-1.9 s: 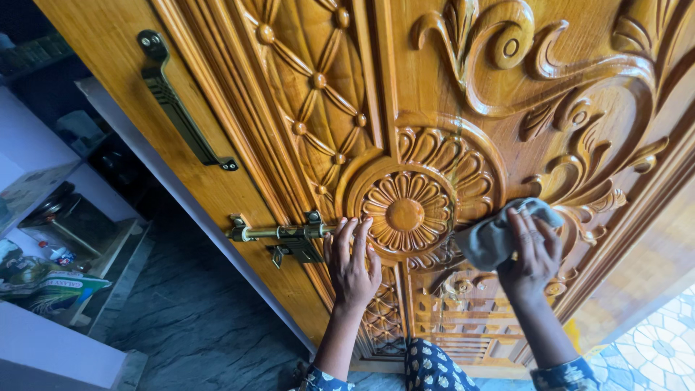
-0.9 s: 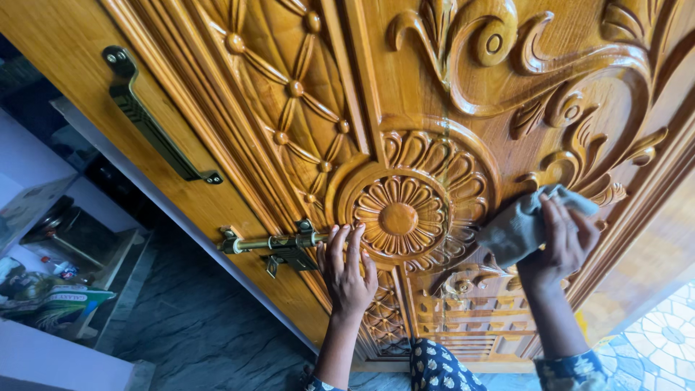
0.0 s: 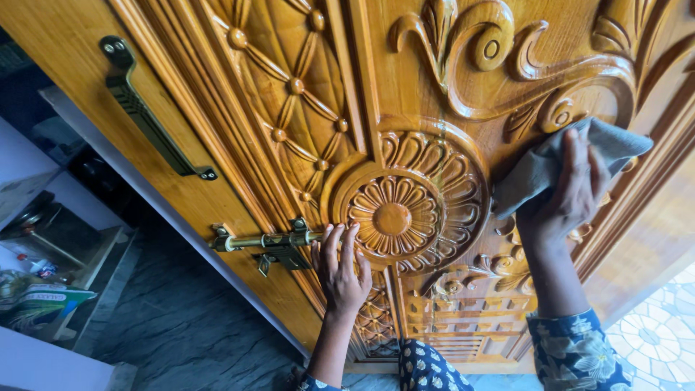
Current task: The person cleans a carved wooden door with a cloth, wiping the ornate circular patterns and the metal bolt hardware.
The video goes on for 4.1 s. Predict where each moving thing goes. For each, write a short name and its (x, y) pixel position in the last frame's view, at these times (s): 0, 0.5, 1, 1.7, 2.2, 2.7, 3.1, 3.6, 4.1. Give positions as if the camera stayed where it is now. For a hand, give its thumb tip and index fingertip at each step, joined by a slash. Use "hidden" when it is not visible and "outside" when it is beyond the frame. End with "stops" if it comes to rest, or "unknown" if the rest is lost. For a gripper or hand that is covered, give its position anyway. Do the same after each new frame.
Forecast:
gray cleaning cloth: (567, 163) (558, 218) (560, 185) (577, 124) (598, 116) (552, 221) (514, 254) (582, 202) (534, 225)
right hand: (538, 160)/(573, 137) (573, 204)/(587, 191) (550, 197)/(594, 165) (562, 130)/(604, 98) (591, 131)/(590, 107) (544, 230)/(551, 207) (498, 265)/(501, 246) (578, 218)/(603, 191) (507, 239)/(515, 217)

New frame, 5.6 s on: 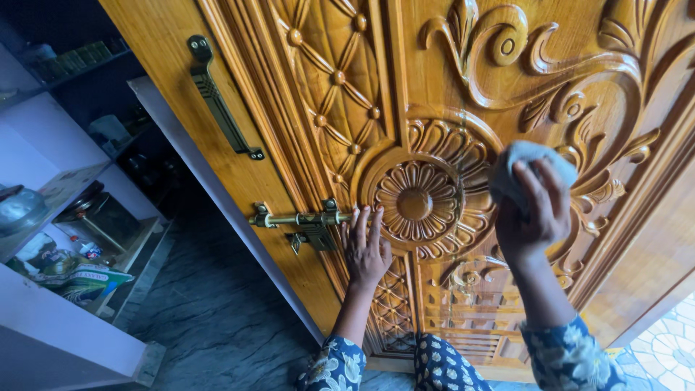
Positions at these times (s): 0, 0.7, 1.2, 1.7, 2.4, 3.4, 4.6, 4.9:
gray cleaning cloth: (530, 174) (471, 122) (517, 191) (504, 235) (468, 272) (487, 207) (470, 252) (452, 221)
left hand: (380, 237)/(379, 209) (379, 238)/(379, 210) (378, 235)/(379, 211) (379, 236)/(380, 212) (380, 235)/(380, 212) (395, 254)/(377, 219) (449, 254)/(440, 224) (439, 214)/(444, 200)
right hand: (515, 184)/(519, 167) (442, 135)/(438, 115) (488, 196)/(500, 180) (486, 244)/(490, 228) (459, 293)/(450, 267) (450, 224)/(453, 199) (469, 283)/(474, 255) (473, 276)/(481, 248)

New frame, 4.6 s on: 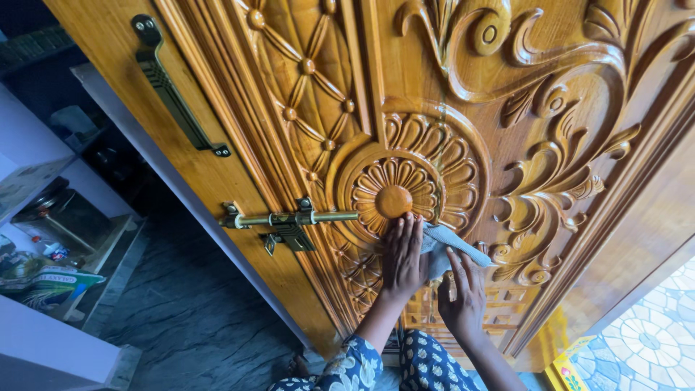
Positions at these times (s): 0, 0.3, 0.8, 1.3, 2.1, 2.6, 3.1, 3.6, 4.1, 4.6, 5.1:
gray cleaning cloth: (447, 248) (428, 217) (396, 172) (404, 235) (351, 233) (377, 265) (345, 237) (373, 251) (393, 272) (362, 281) (356, 249)
left hand: (427, 249)/(417, 219) (414, 210)/(419, 196) (425, 184)/(419, 159) (414, 249)/(422, 236) (350, 249)/(338, 228) (381, 283)/(381, 261) (346, 259)/(333, 238) (370, 266)/(363, 247) (397, 296)/(401, 272) (357, 293)/(359, 279) (360, 271)/(354, 252)
right hand: (446, 279)/(451, 250) (450, 272)/(457, 243) (440, 265)/(450, 238) (429, 281)/(440, 250) (363, 286)/(352, 251) (383, 318)/(387, 281) (369, 305)/(364, 266) (401, 337)/(399, 300) (408, 346)/(403, 315) stops

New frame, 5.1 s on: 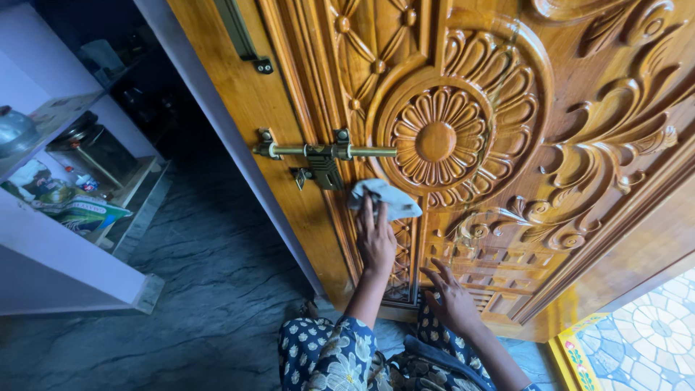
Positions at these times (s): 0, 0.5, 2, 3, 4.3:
gray cleaning cloth: (384, 200) (441, 230) (529, 95) (440, 242) (461, 257)
left hand: (386, 223)/(383, 202) (436, 241)/(428, 230) (373, 162)/(367, 137) (372, 171)/(364, 152) (372, 172)/(365, 152)
right hand: (427, 295)/(423, 267) (435, 278)/(444, 246) (519, 128)/(523, 113) (437, 257)/(432, 248) (464, 268)/(456, 257)

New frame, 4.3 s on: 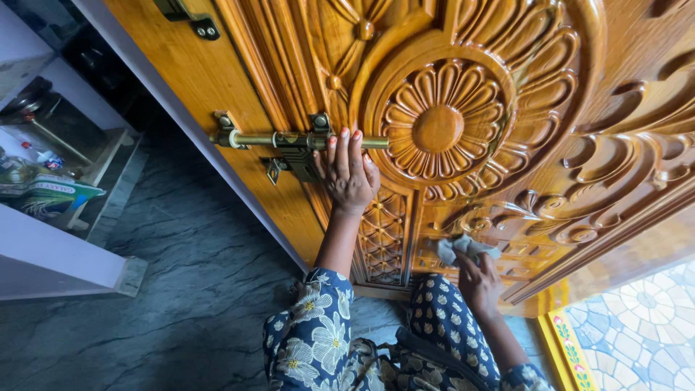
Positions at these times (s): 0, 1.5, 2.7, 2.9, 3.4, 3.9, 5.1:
gray cleaning cloth: (465, 250) (440, 260) (435, 256) (413, 256) (442, 246) (472, 253) (470, 259)
left hand: (365, 157)/(356, 133) (367, 158)/(358, 136) (365, 160)/(354, 137) (366, 161)/(355, 139) (366, 161)/(356, 138) (370, 158)/(358, 137) (444, 274)/(457, 238)
right hand: (467, 262)/(459, 250) (441, 275)/(427, 258) (425, 258)/(446, 250) (407, 264)/(424, 255) (432, 264)/(451, 245) (467, 271)/(479, 252) (470, 275)/(471, 257)

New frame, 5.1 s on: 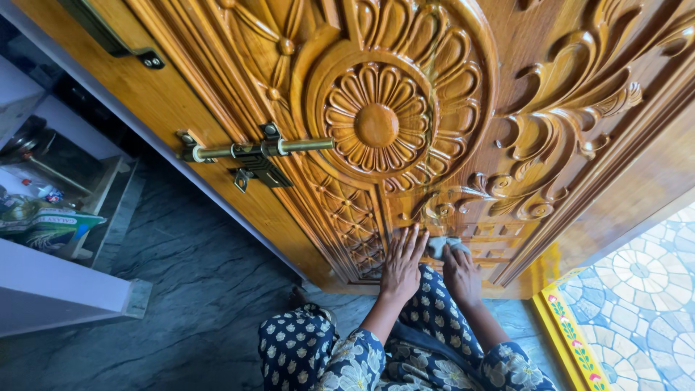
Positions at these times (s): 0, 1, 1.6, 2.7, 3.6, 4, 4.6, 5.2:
gray cleaning cloth: (445, 248) (449, 252) (465, 238) (488, 255) (441, 230) (432, 241) (390, 210) (395, 244)
left hand: (418, 264)/(425, 229) (418, 266)/(421, 233) (419, 275)/(416, 238) (424, 273)/(419, 243) (445, 264)/(427, 233) (426, 268)/(422, 236) (390, 230)/(371, 200) (383, 268)/(378, 234)
right hand: (448, 263)/(446, 246) (463, 260)/(461, 246) (471, 243)/(469, 229) (495, 259)/(496, 249) (445, 253)/(442, 238) (437, 263)/(428, 248) (394, 238)/(386, 221) (404, 270)/(392, 251)

